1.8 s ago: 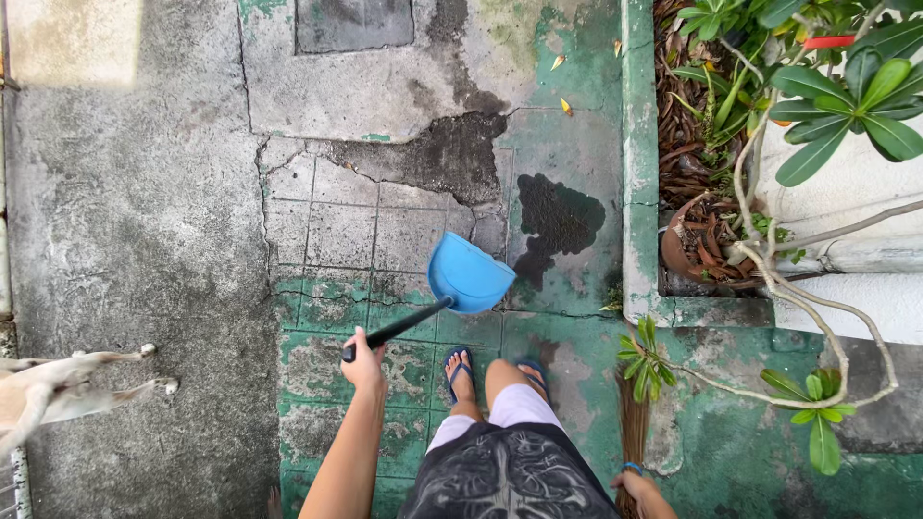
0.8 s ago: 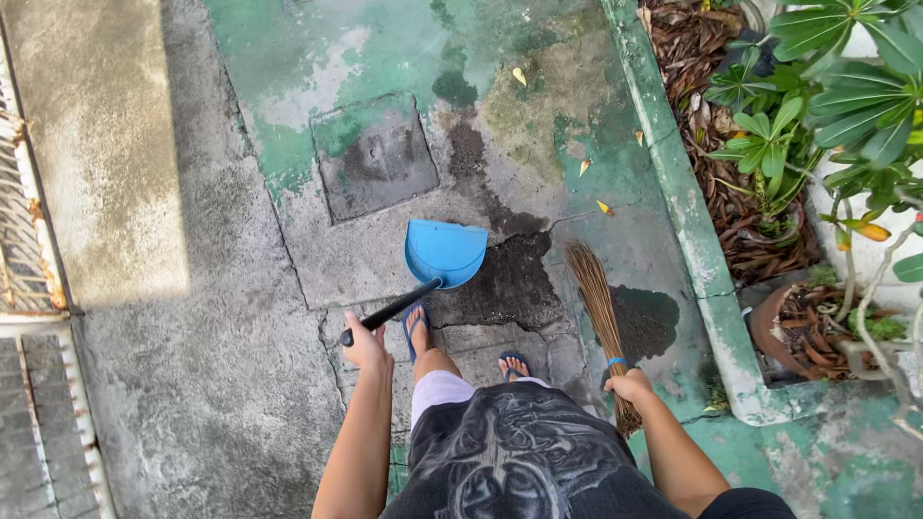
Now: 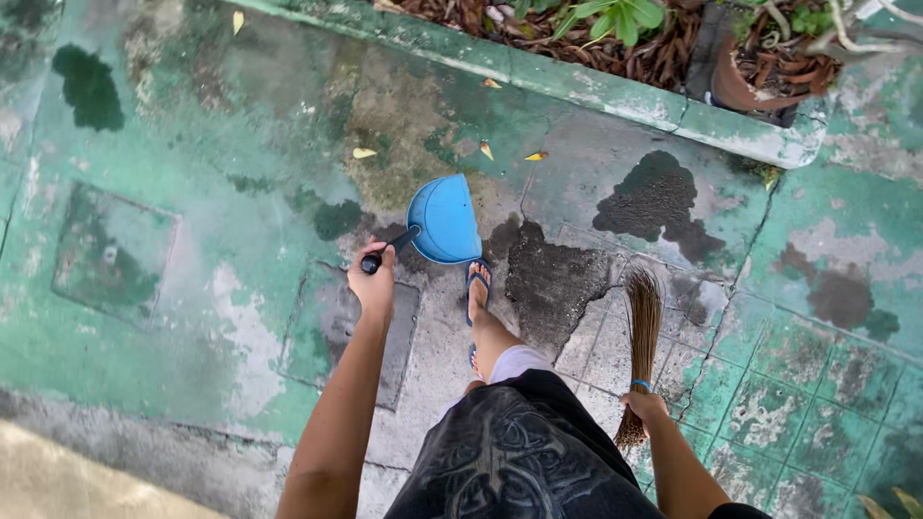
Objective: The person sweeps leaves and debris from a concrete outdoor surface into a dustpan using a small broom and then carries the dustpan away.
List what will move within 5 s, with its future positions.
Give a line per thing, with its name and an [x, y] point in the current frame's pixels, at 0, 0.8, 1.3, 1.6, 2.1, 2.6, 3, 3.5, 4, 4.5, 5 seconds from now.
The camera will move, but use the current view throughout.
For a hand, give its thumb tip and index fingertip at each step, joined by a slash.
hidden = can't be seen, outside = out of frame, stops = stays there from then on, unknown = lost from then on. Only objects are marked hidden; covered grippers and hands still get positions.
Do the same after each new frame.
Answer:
blue dustpan with long black handle: [443, 222] [607, 148] [620, 150] [606, 155] [581, 138] [581, 138] [581, 138] hidden hidden hidden hidden
brown stick broom with blue band: [642, 353] [571, 306] [562, 313] [568, 312] [571, 291] [522, 231] [355, 174] [176, 150] [26, 50] outside outside
left hand: [390, 250]/[385, 249] [635, 80]/[641, 82] [682, 76]/[696, 80] [684, 88]/[703, 83] [529, 172]/[532, 155] [325, 339]/[325, 344] [217, 330]/[226, 333] [123, 299]/[135, 301] outside outside outside
right hand: [616, 397]/[628, 402] [537, 339]/[548, 354] [518, 331]/[518, 345] [520, 334]/[520, 347] [539, 326]/[542, 339] [508, 270]/[525, 274] [349, 210]/[354, 215] [179, 171]/[189, 176] [27, 74]/[41, 78] outside outside

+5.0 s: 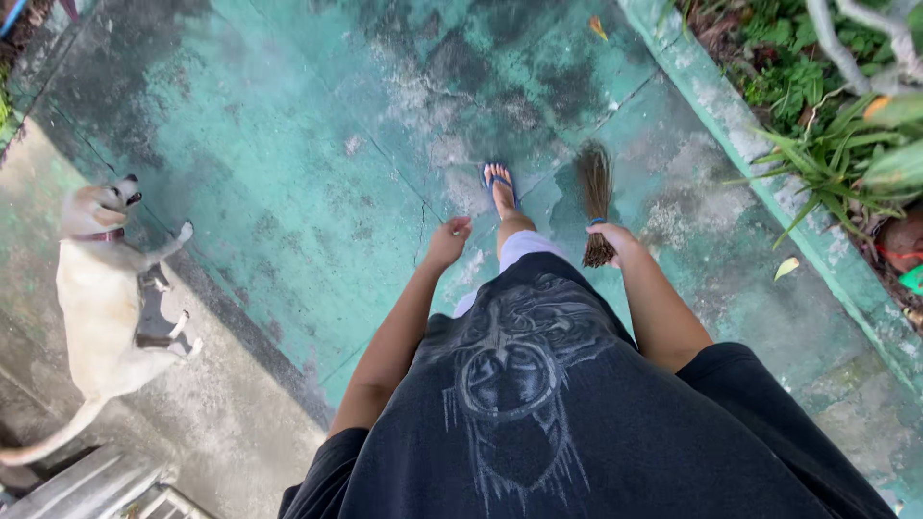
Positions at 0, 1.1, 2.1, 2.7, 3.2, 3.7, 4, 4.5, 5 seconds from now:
brown stick broom with blue band: [596, 202] outside outside outside outside outside outside outside outside
left hand: [466, 223]/[463, 218] outside outside outside outside outside outside outside outside
right hand: [585, 227]/[587, 233] outside outside outside outside outside outside [217, 9]/[228, 25] [216, 26]/[224, 39]

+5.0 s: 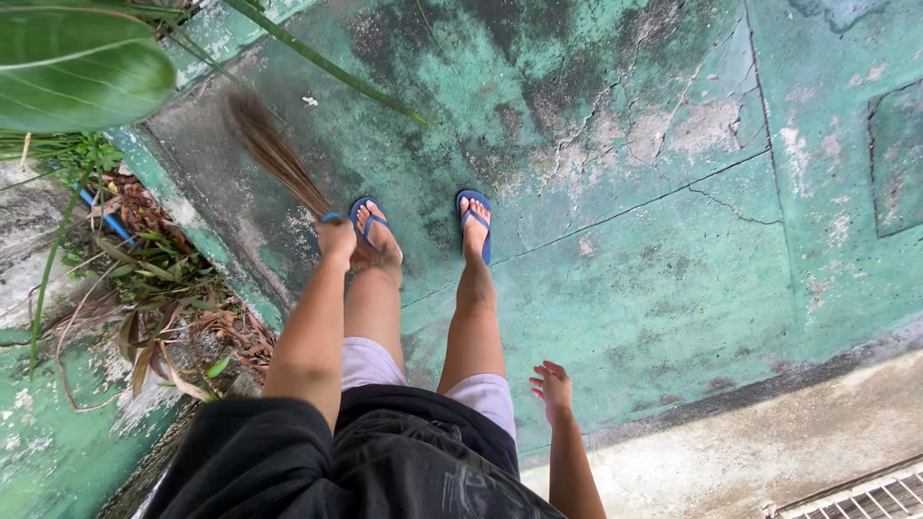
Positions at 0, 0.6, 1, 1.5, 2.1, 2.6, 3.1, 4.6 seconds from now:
brown stick broom with blue band: [300, 180] [356, 183] [518, 87] [449, 130] [640, 36] [780, 10] outside outside
small white scrap: [309, 101] [340, 101] [493, 48] outside outside outside outside hidden
left hand: [345, 220]/[322, 218] [400, 220]/[395, 221] [518, 151]/[507, 148] [475, 171]/[471, 174] [626, 115]/[608, 105] [787, 46]/[780, 56] outside outside
right hand: [541, 365]/[542, 359] [551, 358]/[551, 353] [555, 357]/[553, 352] [612, 353]/[606, 348] [717, 295]/[709, 292] [917, 302]/[893, 299] outside outside

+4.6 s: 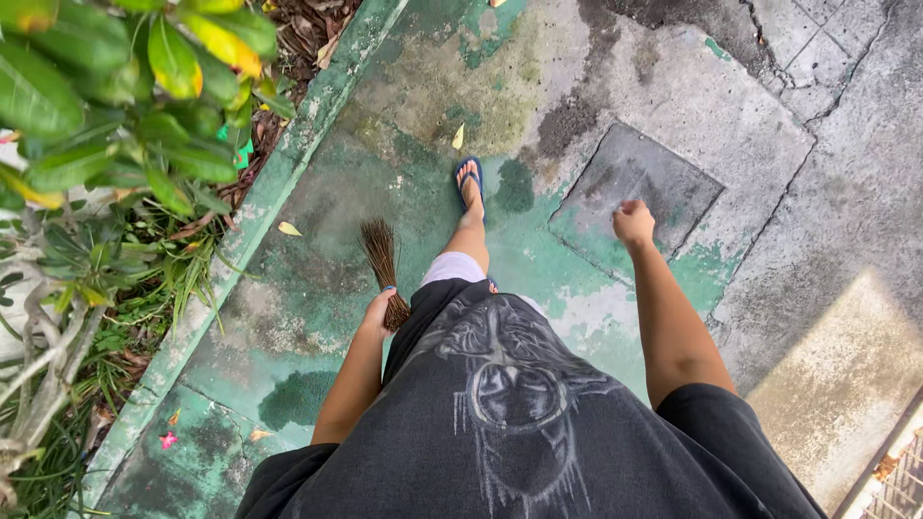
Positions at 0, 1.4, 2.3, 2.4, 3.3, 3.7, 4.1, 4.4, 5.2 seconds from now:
blue dustpan with long black handle: hidden outside outside outside [316, 305] [264, 388] [225, 479] outside outside
brown stick broom with blue band: [384, 271] [453, 79] [465, 146] [457, 173] [418, 424] outside outside outside outside
left hand: [395, 285]/[401, 292] [477, 88]/[488, 88] [494, 137]/[500, 132] [486, 163]/[495, 157] [447, 406]/[455, 394] [384, 500]/[391, 486] outside outside outside
right hand: [616, 210]/[625, 205] outside outside outside [314, 211]/[321, 208] [239, 334]/[244, 332] [189, 449]/[194, 443] outside outside

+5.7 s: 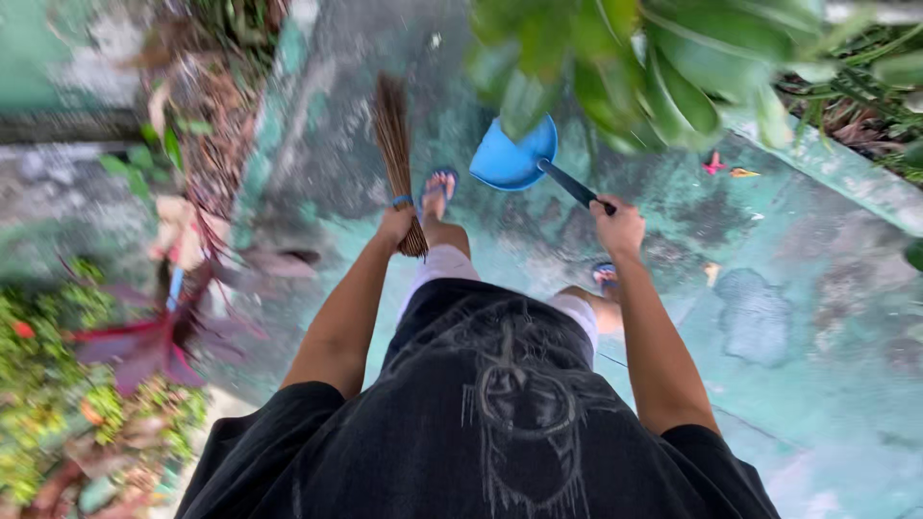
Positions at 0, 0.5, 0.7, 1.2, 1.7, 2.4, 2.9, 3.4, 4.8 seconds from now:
blue dustpan with long black handle: [515, 153] [490, 60] [499, 50] [502, 55] [575, 156] [667, 282] [791, 296] [860, 263] hidden
brown stick broom with blue band: [398, 166] [345, 57] [367, 52] [366, 75] [409, 127] [600, 231] [648, 199] [631, 255] [801, 296]
pink flower: [712, 164] [712, 164] [712, 164] [712, 164] hidden hidden hidden hidden [891, 280]
small white scrap: [436, 39] [436, 39] [436, 39] [533, 82] [582, 168] [643, 275] [764, 276] [814, 249] hidden
left hand: [414, 197]/[415, 203] [359, 106]/[347, 108] [389, 98]/[371, 97] [376, 128]/[365, 125] [411, 179]/[408, 173] [576, 269]/[569, 269] [628, 242]/[616, 239] [652, 236]/[636, 227] [778, 334]/[764, 323]
right hand: [595, 194]/[602, 189] [544, 76]/[549, 70] [543, 52]/[547, 49] [545, 43]/[550, 42] [578, 171]/[585, 166] [751, 383]/[755, 380] outside outside unknown

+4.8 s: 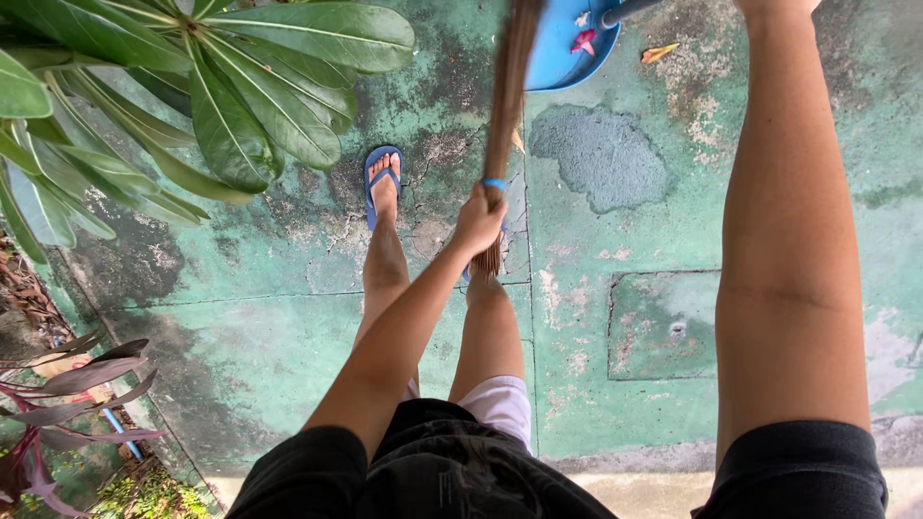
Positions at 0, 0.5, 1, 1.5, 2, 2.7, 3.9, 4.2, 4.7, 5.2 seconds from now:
blue dustpan with long black handle: hidden [589, 67] [594, 70] [594, 70] [594, 70] hidden [488, 128] [483, 128] [474, 137] [433, 171]
brown stick broom with blue band: [500, 137] [415, 214] [432, 219] [521, 235] [594, 237] [667, 259] [586, 195] [628, 197] [530, 258] [507, 232]
pink flower: [583, 42] [615, 55] [615, 55] hidden hidden hidden [487, 140] [476, 141] [462, 154] [416, 190]
tan dry leaf: [518, 141] [518, 141] [518, 141] [518, 141] [518, 141] [518, 141] [560, 103] [533, 125] [533, 125] [490, 142]
narrow orange-yellow leaf: [658, 53] [658, 53] [658, 53] hidden hidden hidden hidden [519, 121] [497, 141] [435, 179]
small white scrap: hidden hidden hidden hidden hidden hidden [523, 155] [508, 161] [468, 189] [433, 214]
left hand: [500, 202]/[489, 195] [445, 250]/[447, 255] [453, 256]/[460, 263] [504, 299]/[504, 292] [545, 147]/[542, 127] unknown

